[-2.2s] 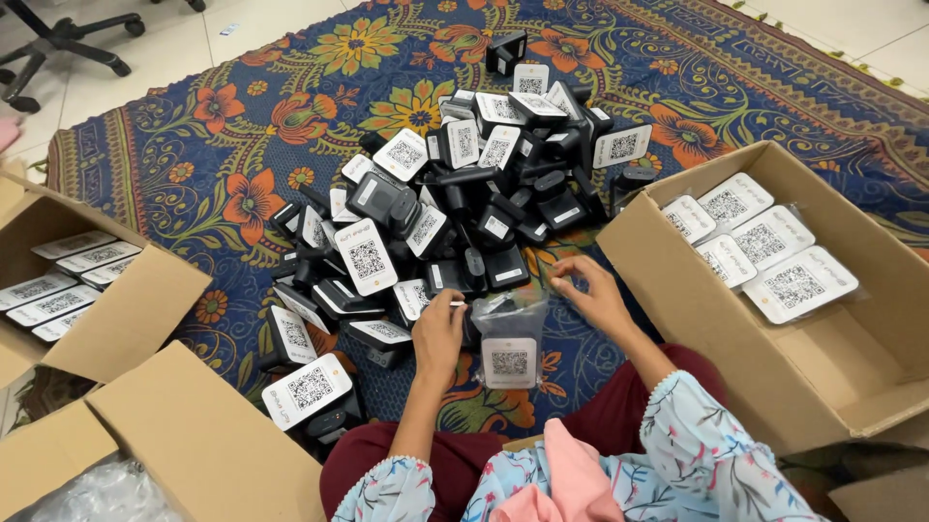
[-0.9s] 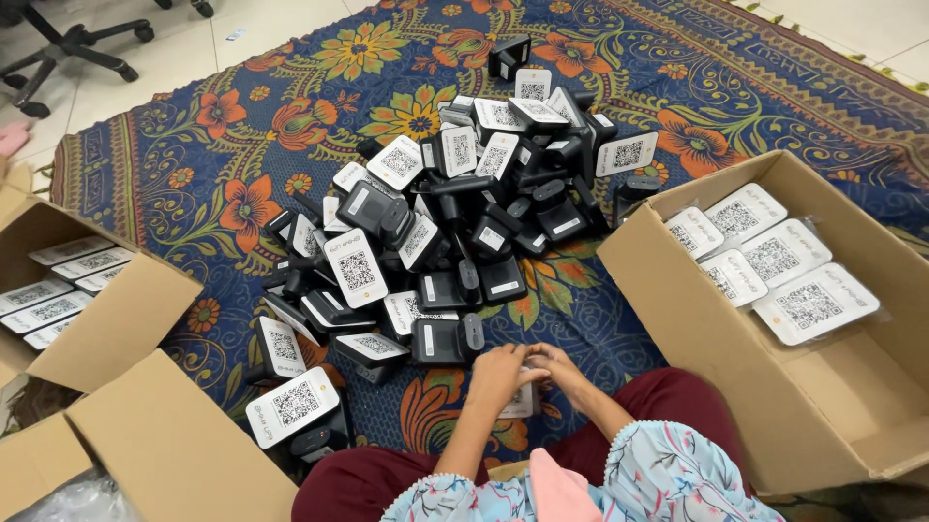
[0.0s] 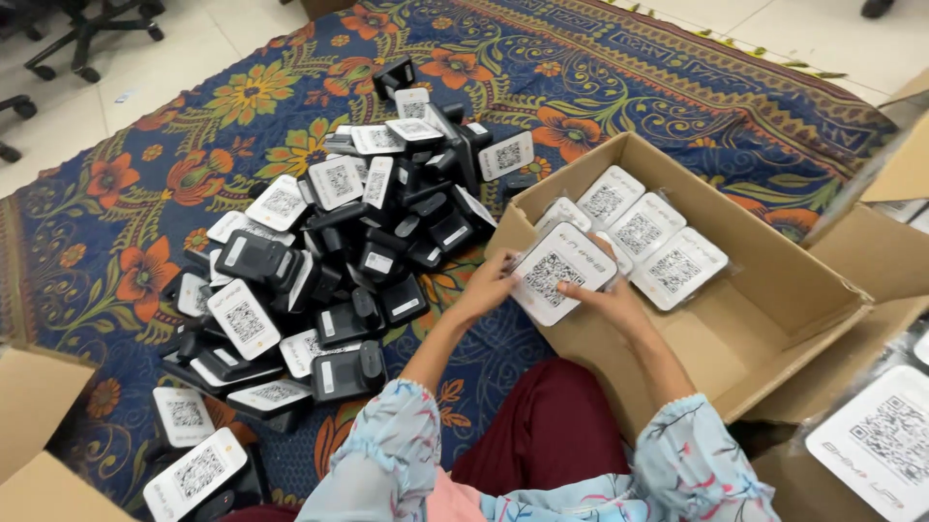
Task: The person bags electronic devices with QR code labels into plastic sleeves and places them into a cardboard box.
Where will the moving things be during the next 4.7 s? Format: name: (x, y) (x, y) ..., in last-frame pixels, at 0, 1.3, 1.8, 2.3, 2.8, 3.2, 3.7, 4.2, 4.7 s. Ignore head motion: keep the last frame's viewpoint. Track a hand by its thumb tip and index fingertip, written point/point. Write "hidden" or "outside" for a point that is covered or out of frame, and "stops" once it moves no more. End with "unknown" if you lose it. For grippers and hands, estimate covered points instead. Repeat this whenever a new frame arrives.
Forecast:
QR code device in a clear sleeve: (559, 274) (651, 292) hidden hidden hidden hidden hidden (660, 310) (660, 310)
clear plastic sleeve: hidden hidden hidden hidden hidden hidden outside (420, 409) (422, 382)
left hand: (515, 276)/(517, 255) (619, 299)/(626, 271) (203, 423)/(189, 391) outside outside outside (155, 491)/(135, 487) (425, 390)/(402, 353) (399, 389)/(410, 356)
right hand: (563, 283)/(592, 243) (653, 290)/(701, 266) (252, 418)/(260, 392) outside outside outside (159, 521)/(158, 493) (436, 365)/(423, 357) (440, 367)/(437, 359)

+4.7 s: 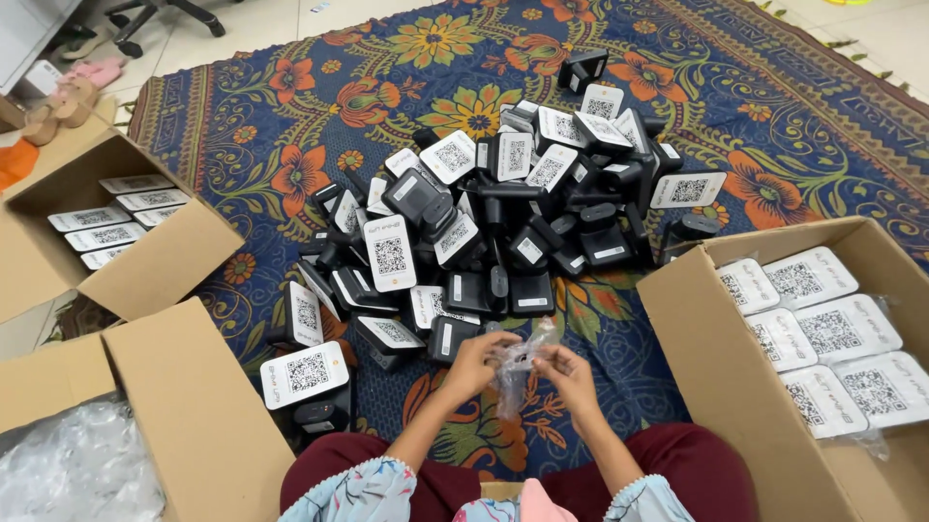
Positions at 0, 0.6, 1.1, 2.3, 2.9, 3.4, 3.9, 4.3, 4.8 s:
black device with white QR code face: (454, 339) (454, 339) (454, 339) (454, 339) (454, 339) (454, 339) (483, 359) (561, 366) (566, 359)
clear plastic sleeve: (517, 368) (505, 374) (490, 401) (498, 380) (447, 394) (402, 357) (411, 358) (457, 360) (473, 387)
left hand: (495, 366)/(519, 339) (482, 354)/(501, 339) (498, 357)/(515, 354) (459, 317)/(456, 315) (528, 410)/(512, 381) (350, 329)/(363, 331) (383, 329)/(390, 310) (432, 342)/(445, 310) (492, 346)/(531, 314)
right hand: (538, 361)/(536, 353) (522, 380)/(528, 360) (509, 388)/(500, 381) (509, 407)/(512, 340) (505, 432)/(505, 391) (462, 337)/(456, 346) (439, 371)/(458, 312) (597, 377)/(618, 356) (615, 361)/(604, 336)

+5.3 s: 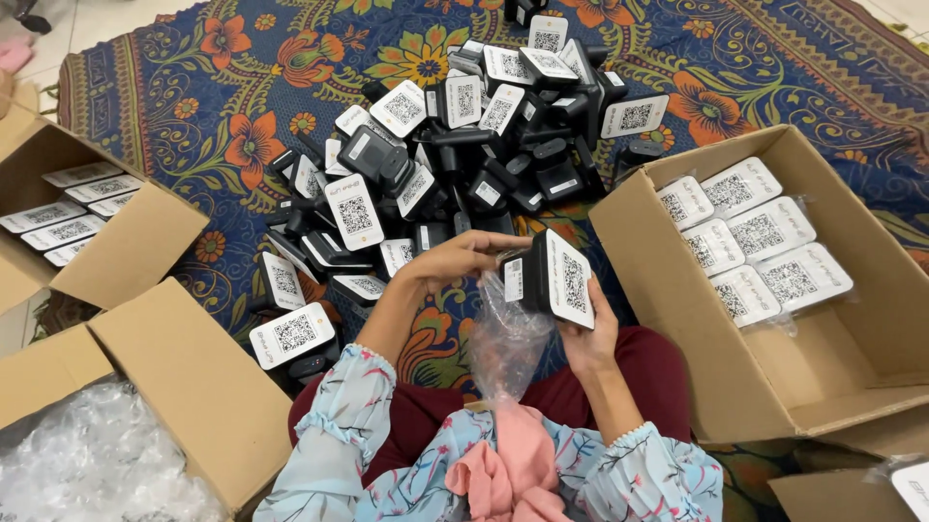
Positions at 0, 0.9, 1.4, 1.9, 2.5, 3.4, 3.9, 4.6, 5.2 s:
black device with white QR code face: (555, 278) (503, 307) (484, 281) (490, 302) (481, 321) (472, 314) (472, 312) (464, 314) (468, 271)
clear plastic sleeve: (507, 341) (490, 307) (502, 290) (510, 297) (489, 306) (472, 299) (470, 298) (460, 308) (469, 275)
left hand: (497, 270)/(531, 243) (551, 317)/(566, 271) (435, 265)/(416, 257) (459, 277)/(469, 284) (455, 294)/(462, 246) (434, 303)/(411, 252) (462, 272)/(465, 262) (475, 273)/(472, 256) (440, 262)/(444, 262)
right hand: (593, 280)/(576, 264) (526, 315)/(528, 297) (514, 278)/(509, 281) (511, 288)/(521, 272) (528, 284)/(488, 267) (521, 296)/(546, 247) (495, 280)/(486, 276) (485, 272)/(479, 275) (514, 282)/(516, 300)

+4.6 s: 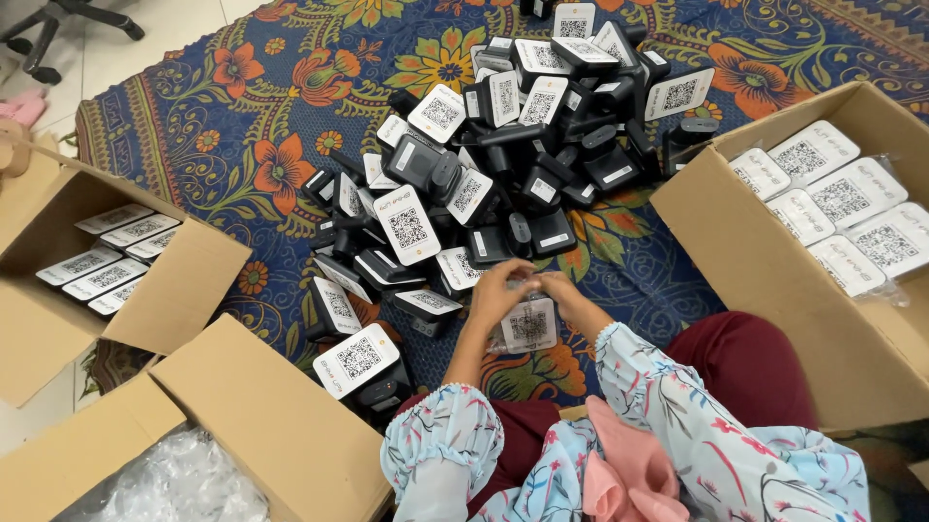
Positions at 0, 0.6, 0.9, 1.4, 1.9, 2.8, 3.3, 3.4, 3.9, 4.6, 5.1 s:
black device with white QR code face: (527, 325) (522, 281) (593, 268) outside outside (928, 290) stops
clear plastic sleeve: (523, 319) (523, 285) (591, 268) outside outside (924, 290) stops
clear plastic sleeve: hidden hidden hidden hidden hidden hidden hidden hidden (229, 460) (349, 341) (545, 256)
left hand: (533, 281)/(527, 264) (488, 274)/(490, 273) (560, 288)/(557, 271) (860, 275)/(863, 240) (859, 320)/(862, 292) (537, 218)/(536, 188) (218, 447)/(219, 434) (203, 483)/(200, 464) (246, 475)/(251, 469) (321, 316)/(292, 316) (516, 281)/(520, 258)
right hand: (531, 278)/(525, 282) (570, 286)/(570, 304) (599, 288)/(602, 265) outside outside (559, 207)/(556, 191) (255, 460)/(245, 440) (261, 499)/(242, 471) (309, 504)/(282, 483) (382, 328)/(375, 332) (590, 237)/(584, 247)

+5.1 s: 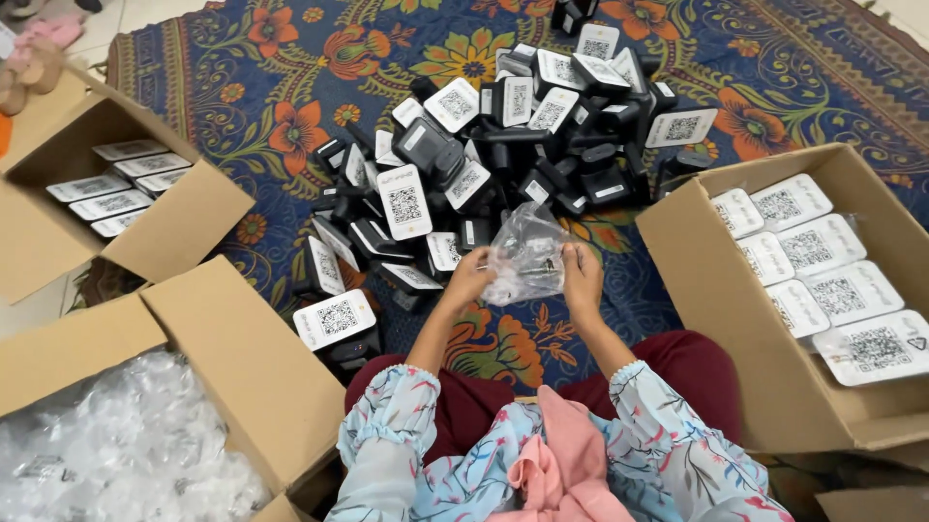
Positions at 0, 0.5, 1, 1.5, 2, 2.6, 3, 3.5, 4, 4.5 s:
clear plastic sleeve: (525, 255) (532, 272) (549, 297) (544, 297) (531, 262) (502, 310) (489, 337) (441, 347) (434, 349) (449, 339)
black device with white QR code face: (444, 251) (444, 251) (444, 251) (444, 251) (444, 251) (444, 251) (444, 251) (472, 259) (487, 276) (544, 311)
left hand: (495, 275)/(502, 254) (478, 269)/(487, 266) (503, 276)/(510, 275) (489, 248)/(498, 251) (460, 243)/(472, 229) (559, 302)/(542, 265) (514, 314)/(525, 307) (476, 303)/(474, 299) (475, 299)/(474, 299) (493, 305)/(487, 291)
right hand: (570, 244)/(563, 253) (593, 246)/(591, 245) (540, 299)/(522, 276) (541, 291)/(525, 268) (593, 246)/(550, 238) (541, 290)/(534, 277) (567, 262)/(544, 281) (488, 285)/(502, 266) (510, 289)/(510, 285) (555, 338)/(561, 307)

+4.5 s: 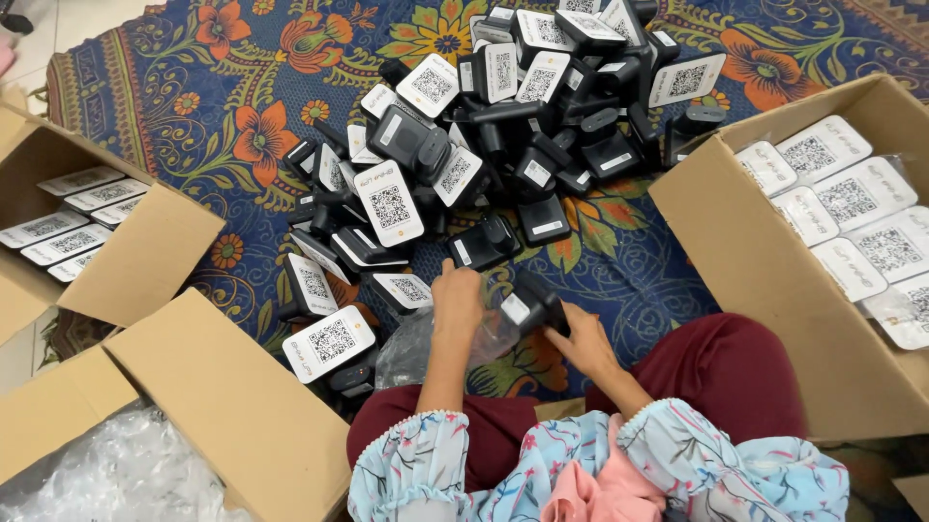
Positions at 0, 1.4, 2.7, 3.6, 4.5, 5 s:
clear plastic sleeve: (436, 345) (484, 338) (535, 302) (544, 299) (529, 322) (541, 319)
black device with white QR code face: (533, 304) (542, 348) (526, 317) (565, 298) (553, 343) (564, 378)
left hand: (478, 303)/(471, 290) (483, 286)/(506, 263) (498, 263)/(490, 252) (496, 283)/(480, 287) (523, 328)/(521, 346) (521, 297)/(558, 274)
right hand: (547, 331)/(550, 297) (547, 358)/(527, 340) (530, 323)/(528, 273) (547, 321)/(544, 316) (532, 322)/(533, 295) (562, 339)/(561, 329)

